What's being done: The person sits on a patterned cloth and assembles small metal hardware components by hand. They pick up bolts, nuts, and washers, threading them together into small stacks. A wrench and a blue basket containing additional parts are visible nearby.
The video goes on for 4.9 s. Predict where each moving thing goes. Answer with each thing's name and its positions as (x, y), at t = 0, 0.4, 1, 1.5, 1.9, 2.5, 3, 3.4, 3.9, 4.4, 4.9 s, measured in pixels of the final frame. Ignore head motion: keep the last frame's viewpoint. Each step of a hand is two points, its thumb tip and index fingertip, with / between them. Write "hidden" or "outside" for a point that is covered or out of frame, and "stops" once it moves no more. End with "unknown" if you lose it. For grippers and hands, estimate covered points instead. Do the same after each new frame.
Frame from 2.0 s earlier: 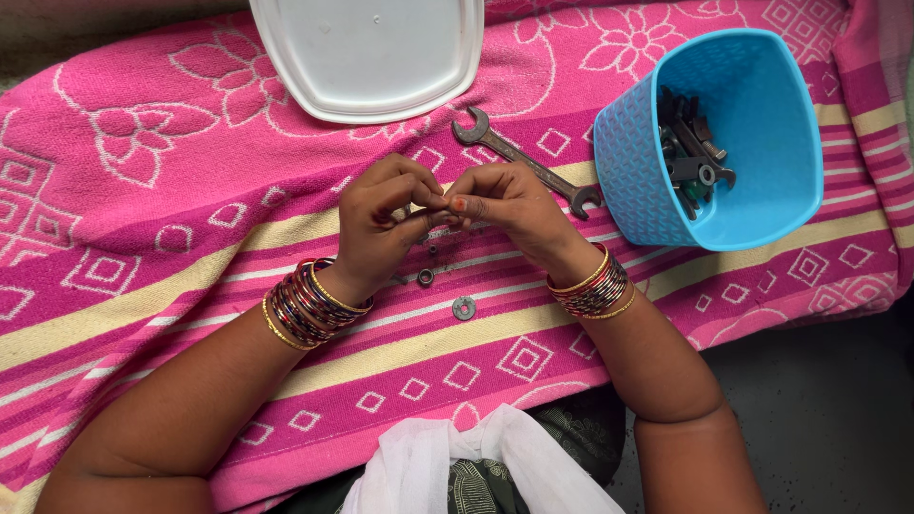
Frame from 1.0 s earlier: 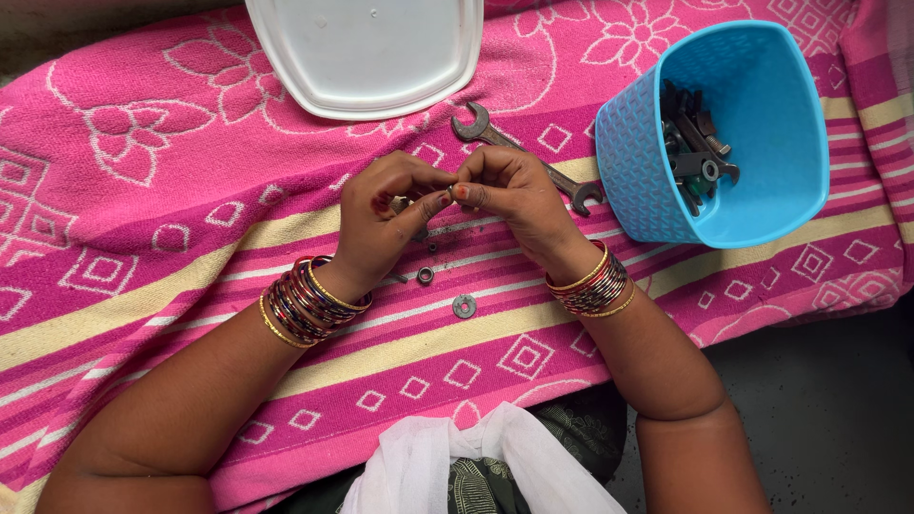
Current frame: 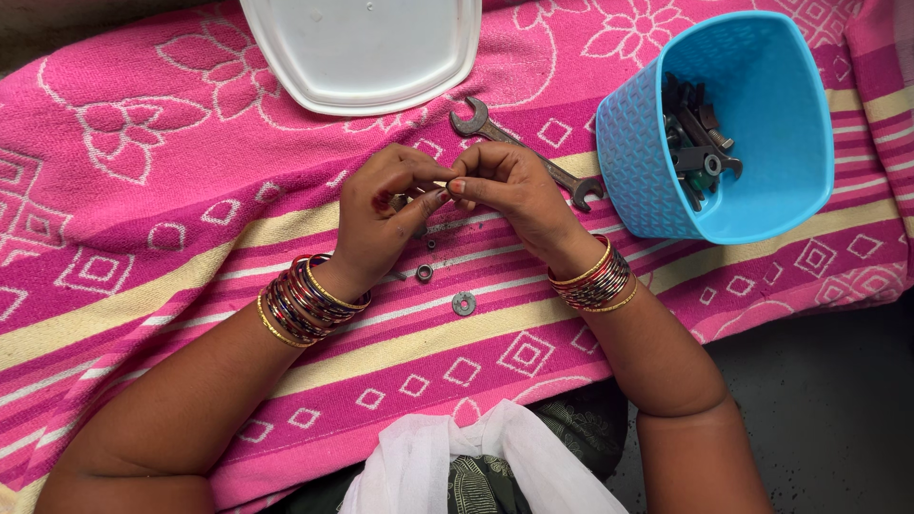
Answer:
small thin metal bolt: (446, 188) (443, 188) (444, 193) (445, 196) (493, 163) (822, 65) hidden hidden hidden hidden hidden
dark bolt with washer and nut: hidden hidden hidden hidden hidden hidden hidden (396, 202) (396, 202) (406, 195) (416, 188)
left hand: (441, 197)/(447, 178) (441, 196)/(448, 175) (446, 204)/(445, 179) (448, 208)/(447, 184) (448, 198)/(448, 185) (444, 197)/(445, 187) (430, 174)/(436, 179) (357, 140)/(413, 160) (349, 141)/(409, 159) (362, 144)/(417, 160) (381, 150)/(425, 168)
right hand: (455, 185)/(454, 183) (454, 188)/(452, 188) (449, 186)/(465, 203) (453, 193)/(478, 207) (506, 138)/(514, 144) (844, 116)/(837, 65) (756, 114)/(739, 104) (427, 217)/(426, 204) (415, 228)/(408, 198) (428, 229)/(411, 208) (433, 210)/(428, 196)

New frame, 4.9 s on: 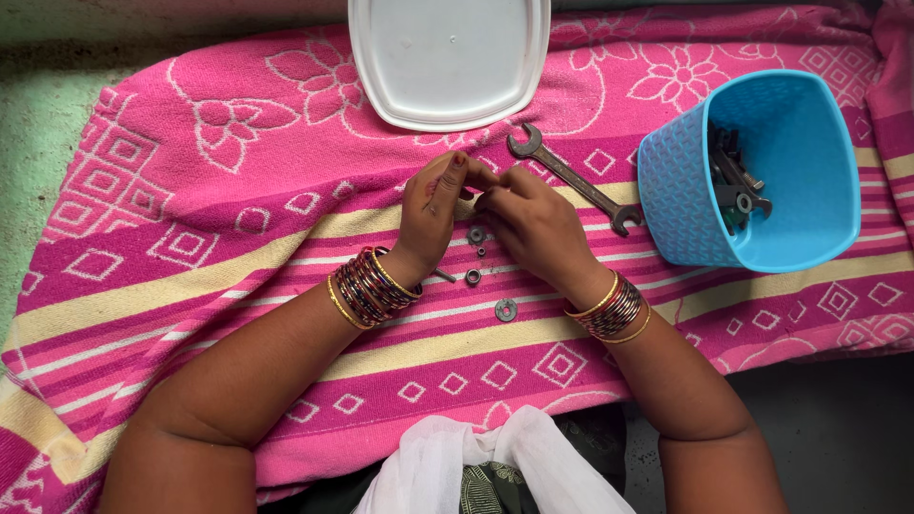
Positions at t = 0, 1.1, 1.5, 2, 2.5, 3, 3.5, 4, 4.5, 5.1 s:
dark bolt with washer and nut: (476, 198) (521, 183) (514, 199) (501, 196) (492, 206) (497, 210) (498, 206) (495, 213) (499, 200) (499, 214)
left hand: (457, 159)/(488, 180) (503, 201)/(507, 186) (499, 208)/(511, 189) (501, 203)/(505, 183) (496, 194)/(503, 180) (501, 200)/(481, 201) (492, 198)/(505, 188) (501, 206)/(475, 210) (497, 195)/(508, 183) (504, 208)/(477, 212)
right hand: (489, 219)/(486, 206) (519, 190)/(513, 175) (530, 183)/(509, 189) (520, 189)/(503, 208) (503, 218)/(490, 229) (490, 229)/(483, 232) (498, 221)/(496, 232) (494, 226)/(484, 226) (503, 215)/(491, 231) (495, 230)/(485, 235)

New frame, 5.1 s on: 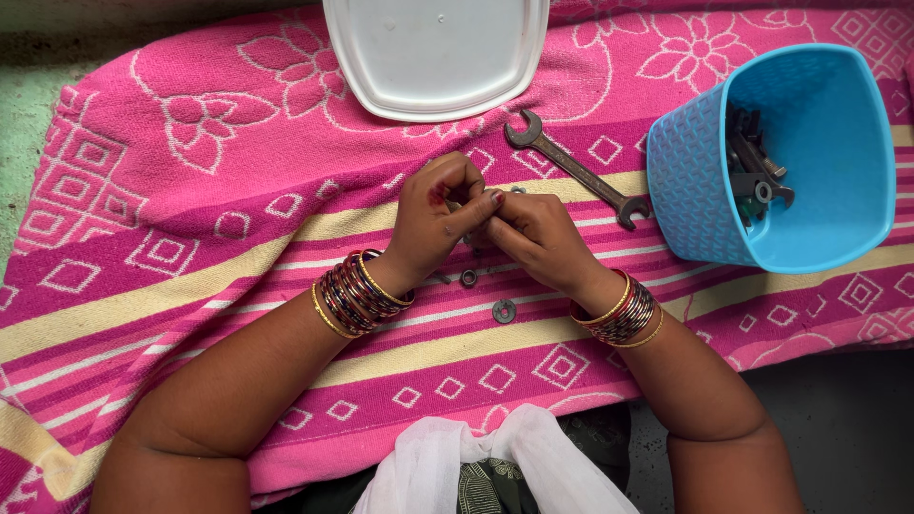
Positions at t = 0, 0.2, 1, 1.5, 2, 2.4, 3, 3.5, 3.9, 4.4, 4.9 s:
left hand: (499, 197)/(470, 200) (492, 190)/(498, 182) (493, 198)/(464, 201) (493, 190)/(459, 209) (497, 188)/(489, 182) (498, 190)/(478, 202) (499, 189)/(480, 200) (487, 182)/(485, 211) (500, 200)/(497, 180) (501, 205)/(491, 191) (498, 198)/(481, 196)
right hand: (490, 219)/(480, 224) (488, 216)/(482, 226) (485, 220)/(483, 229) (493, 208)/(488, 203) (507, 194)/(498, 186) (504, 198)/(502, 186) (505, 199)/(502, 188) (501, 208)/(499, 197) (517, 193)/(511, 182) (518, 192)/(511, 183) (507, 198)/(501, 186)

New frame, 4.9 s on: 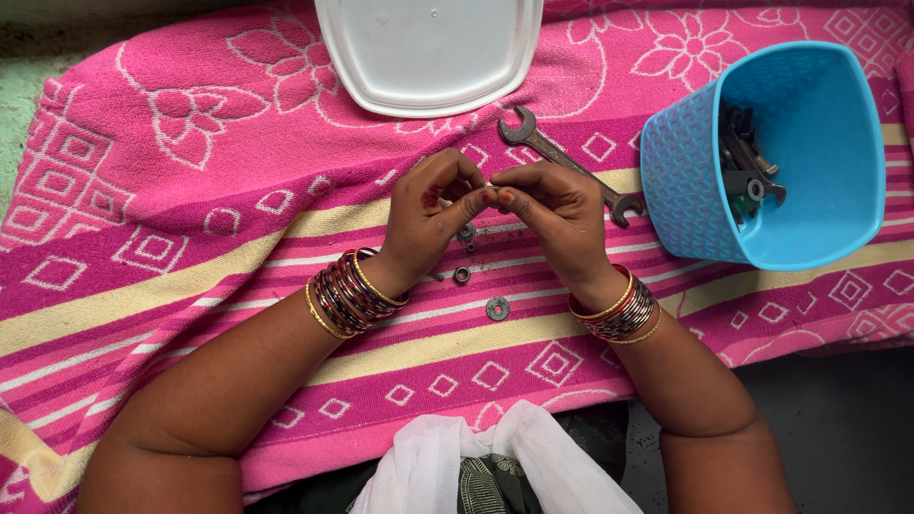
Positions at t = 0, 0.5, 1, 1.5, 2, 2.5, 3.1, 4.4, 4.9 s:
dark bolt with washer and nut: (491, 188) (486, 196) (494, 191) (494, 195) (506, 208) (500, 196) (485, 192) stops
left hand: (494, 194)/(477, 192) (485, 183)/(476, 213) (483, 183)/(478, 183) (482, 198)/(489, 186) (499, 217)/(493, 203) (493, 201)/(502, 179) (479, 180)/(487, 165) (475, 195)/(492, 176) (493, 204)/(497, 181)
right hand: (503, 195)/(496, 182) (494, 204)/(490, 188) (507, 189)/(496, 198) (510, 187)/(495, 205) (509, 183)/(501, 212) (508, 181)/(485, 198) (496, 197)/(484, 192) (505, 192)/(493, 191) (506, 196)/(502, 199)

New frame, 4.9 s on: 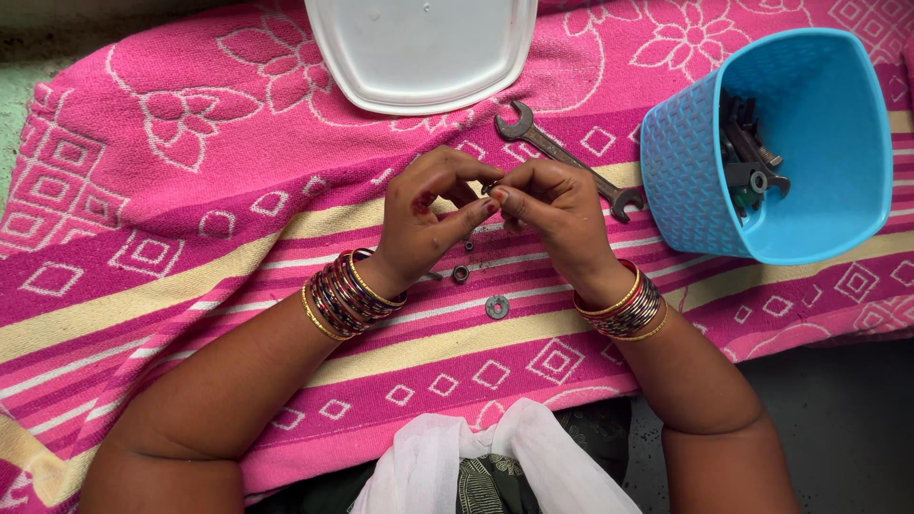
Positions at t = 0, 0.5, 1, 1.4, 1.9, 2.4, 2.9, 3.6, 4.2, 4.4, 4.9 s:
dark bolt with washer and nut: (490, 188) (488, 178) (497, 195) (491, 184) (492, 187) (495, 200) (488, 190) (490, 195) (683, 120) outside hidden
left hand: (491, 201)/(495, 177) (484, 185)/(479, 163) (495, 207)/(495, 189) (485, 191)/(484, 172) (490, 197)/(492, 180) (492, 209)/(499, 187) (479, 188)/(486, 170) (470, 201)/(495, 180) (462, 161)/(474, 148) (468, 163)/(480, 152) (467, 167)/(479, 156)
right hand: (503, 193)/(500, 196) (507, 191)/(497, 175) (501, 198)/(518, 199) (509, 190)/(502, 179) (505, 192)/(508, 183) (502, 200)/(512, 196) (505, 200)/(498, 174) (497, 199)/(506, 190) (689, 130)/(719, 110) (837, 145)/outside (767, 138)/(830, 105)

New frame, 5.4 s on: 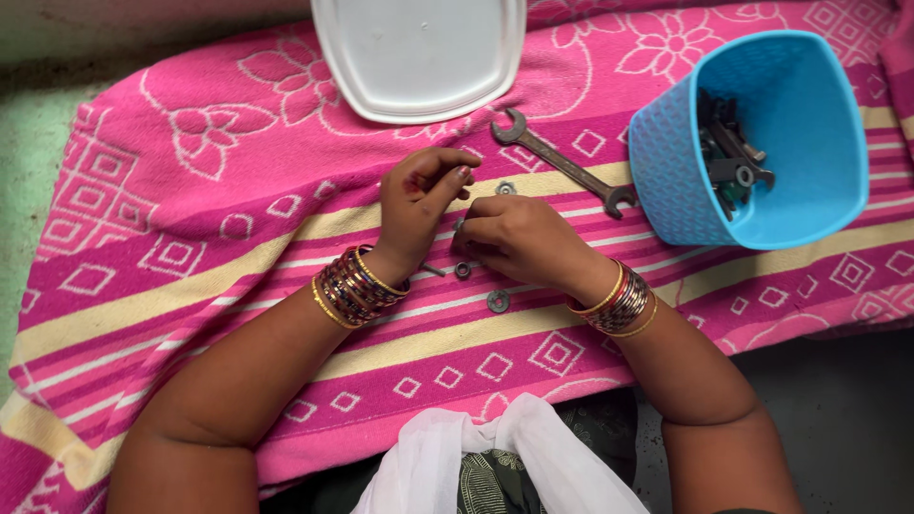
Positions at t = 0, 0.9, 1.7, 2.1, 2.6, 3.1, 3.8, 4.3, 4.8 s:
tiny metal nut: (480, 225) (490, 189) (504, 190) hidden hidden hidden hidden hidden hidden
dark hex nut: (461, 270) (461, 270) (461, 270) (461, 270) (461, 270) (462, 274) (496, 202) (488, 213) (495, 208)
left hand: (464, 171)/(473, 162) (479, 183)/(486, 170) (489, 202)/(494, 189) (490, 197)/(492, 189) (481, 190)/(484, 183) (458, 170)/(476, 181) (493, 210)/(494, 186) (492, 214)/(494, 199) (495, 215)/(489, 200)
right hand: (469, 258)/(466, 247) (505, 193)/(494, 176) (515, 183)/(515, 173) (742, 125)/(736, 112) (643, 153)/(637, 145) (465, 289)/(460, 271) (502, 211)/(510, 189) (496, 214)/(502, 199) (506, 205)/(506, 200)

